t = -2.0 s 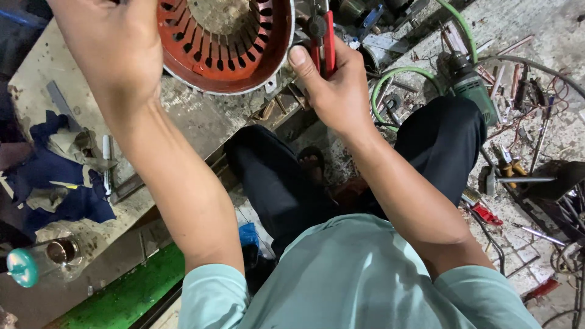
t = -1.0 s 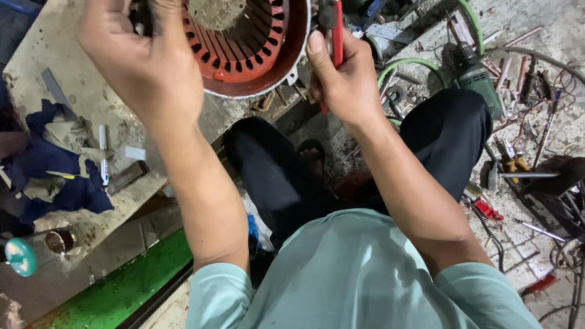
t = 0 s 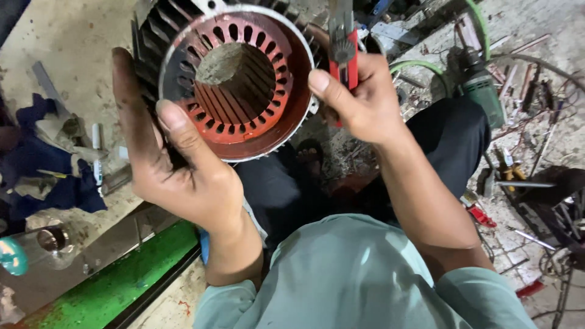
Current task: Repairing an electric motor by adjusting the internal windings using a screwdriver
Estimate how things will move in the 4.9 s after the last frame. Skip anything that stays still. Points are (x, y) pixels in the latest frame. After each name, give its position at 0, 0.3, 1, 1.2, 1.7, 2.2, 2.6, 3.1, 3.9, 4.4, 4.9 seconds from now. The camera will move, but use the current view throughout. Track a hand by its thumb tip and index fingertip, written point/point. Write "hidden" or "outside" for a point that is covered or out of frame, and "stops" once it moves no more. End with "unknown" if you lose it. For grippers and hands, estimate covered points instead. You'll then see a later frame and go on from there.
finned motor stator housing with red interior: (233, 69) (233, 70) (204, 96) (180, 107) (205, 111) (221, 67) (222, 73) (204, 72) (189, 96) (191, 99) (188, 104)
red-handled shears: (343, 50) (346, 47) (320, 90) (291, 98) (325, 93) (316, 88) (302, 159) (281, 129) (277, 136) (275, 134) (279, 137)
left hand: (162, 110)/(120, 69) (168, 112)/(129, 73) (151, 162)/(112, 135) (135, 180)/(97, 159) (189, 199)/(151, 205) (224, 135)/(203, 128) (224, 159)/(210, 139) (206, 166)/(184, 153) (230, 163)/(190, 147) (228, 170)/(189, 151) (219, 168)/(182, 150)
right hand: (312, 77)/(330, 102) (319, 76)/(332, 100) (291, 123)/(299, 70) (272, 126)/(271, 69) (302, 126)/(292, 78) (307, 107)/(305, 113) (313, 173)/(309, 149) (307, 163)/(289, 123) (307, 167)/(282, 143) (306, 156)/(271, 126) (309, 163)/(289, 137)

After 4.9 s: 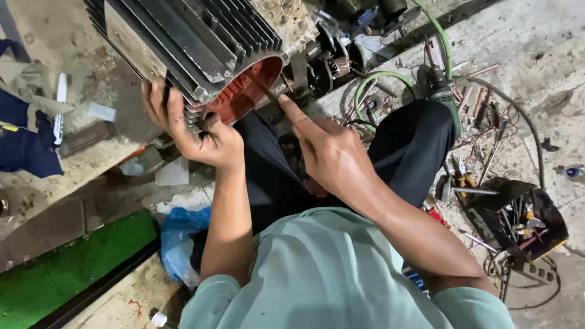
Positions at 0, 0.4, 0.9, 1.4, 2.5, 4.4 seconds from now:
finned motor stator housing with red interior: (187, 44) (194, 37) (245, 31) (256, 13) (264, 33) (273, 42)
red-handled shears: (274, 99) (264, 91) (293, 84) (300, 84) (306, 75) (314, 80)
left hand: (211, 120)/(174, 93) (219, 109)/(181, 83) (268, 58)/(244, 15) (232, 39)/(254, 12) (264, 25)/outside (269, 25)/outside
right hand: (300, 131)/(285, 97) (290, 124)/(267, 80) (313, 116)/(303, 76) (315, 104)/(305, 70) (321, 95)/(314, 60) (330, 111)/(327, 71)

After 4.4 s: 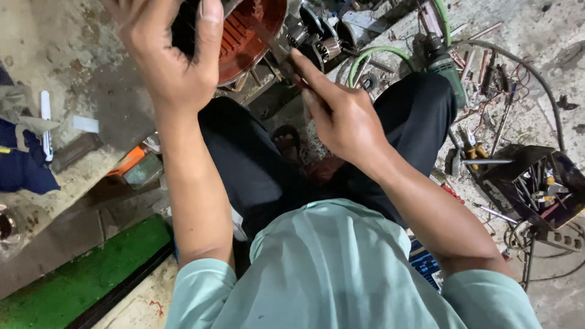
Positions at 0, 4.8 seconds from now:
finned motor stator housing with red interior: (224, 26) (227, 6)
red-handled shears: (286, 62) (320, 3)
right hand: (309, 94)/(297, 51) (296, 19)/(301, 18)

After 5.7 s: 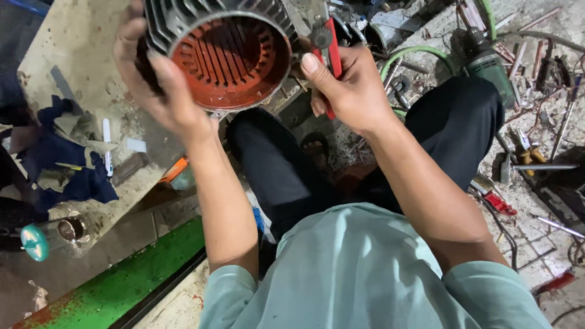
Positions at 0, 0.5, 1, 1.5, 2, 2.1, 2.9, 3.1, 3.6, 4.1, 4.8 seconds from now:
finned motor stator housing with red interior: (222, 41) (226, 30) (223, 35) (224, 25) (226, 37) (222, 37) (222, 46) (221, 50) (218, 43) (219, 51) (228, 51)
red-handled shears: (324, 41) (329, 99) (288, 82) (279, 77) (289, 86) (297, 91) (282, 84) (280, 82) (283, 73) (298, 84) (277, 83)
left hand: (168, 72)/(145, 27) (213, 80)/(182, 58) (214, 80)/(191, 45) (218, 78)/(194, 41) (215, 81)/(196, 47) (213, 81)/(192, 48) (240, 94)/(198, 101) (246, 98)/(206, 110) (239, 95)/(201, 103) (227, 80)/(184, 95) (241, 84)/(198, 101)
right hand: (303, 61)/(320, 91) (337, 125)/(337, 105) (307, 106)/(299, 64) (312, 110)/(288, 66) (307, 110)/(280, 69) (322, 119)/(288, 74) (307, 109)/(293, 69) (302, 107)/(290, 71) (300, 103)/(274, 65) (338, 133)/(301, 87) (298, 114)/(280, 73)

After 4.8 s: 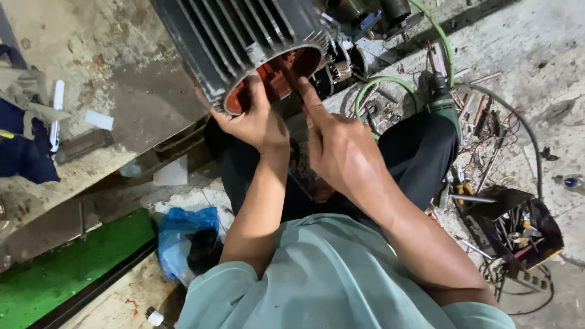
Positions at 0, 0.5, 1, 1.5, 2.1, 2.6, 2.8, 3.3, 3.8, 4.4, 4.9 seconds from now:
finned motor stator housing with red interior: (242, 41) (253, 49) (238, 38) (236, 43) (246, 46) (252, 46) (249, 50) (266, 50) (279, 39) (286, 37) (285, 39)
red-handled shears: (297, 87) (301, 87) (326, 110) (302, 99) (297, 82) (298, 78) (307, 101) (316, 112) (307, 96) (301, 81) (327, 94)
left hand: (250, 78)/(196, 85) (255, 72)/(198, 74) (244, 77)/(191, 80) (242, 75)/(190, 82) (249, 76)/(193, 80) (253, 73)/(197, 79) (250, 73)/(195, 75) (262, 59)/(212, 46) (271, 50)/(227, 30) (285, 59)/(229, 23) (284, 57)/(230, 30)
right hand: (312, 122)/(302, 78) (317, 118)/(303, 75) (345, 136)/(315, 98) (315, 124)/(312, 81) (308, 117)/(305, 72) (313, 116)/(305, 70) (321, 129)/(298, 81) (328, 145)/(314, 108) (318, 132)/(302, 84) (320, 109)/(308, 63) (341, 118)/(338, 78)

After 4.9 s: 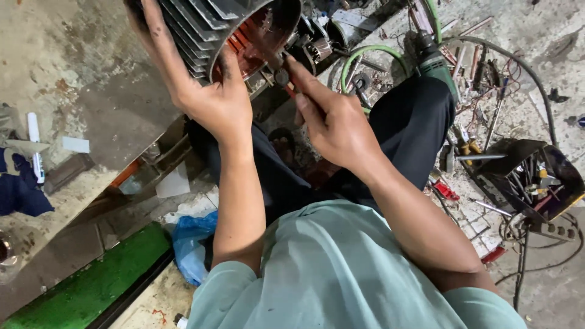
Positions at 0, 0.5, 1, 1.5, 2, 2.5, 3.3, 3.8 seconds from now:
finned motor stator housing with red interior: (218, 26) (215, 22) (212, 19) (213, 31) (209, 35) (209, 25) (216, 29) (212, 30)
red-handled shears: (282, 76) (279, 72) (266, 59) (284, 91) (277, 86) (269, 77) (271, 78) (274, 80)
left hand: (224, 45)/(153, 27) (223, 47)/(150, 44) (218, 38)/(144, 45) (214, 43)/(149, 45) (218, 50)/(145, 36) (218, 48)/(151, 46) stops
right hand: (303, 98)/(290, 56) (295, 92)/(280, 52) (280, 85)/(262, 39) (308, 128)/(273, 90) (296, 122)/(267, 83) (291, 113)/(258, 71) (306, 110)/(288, 70) (291, 117)/(264, 71)

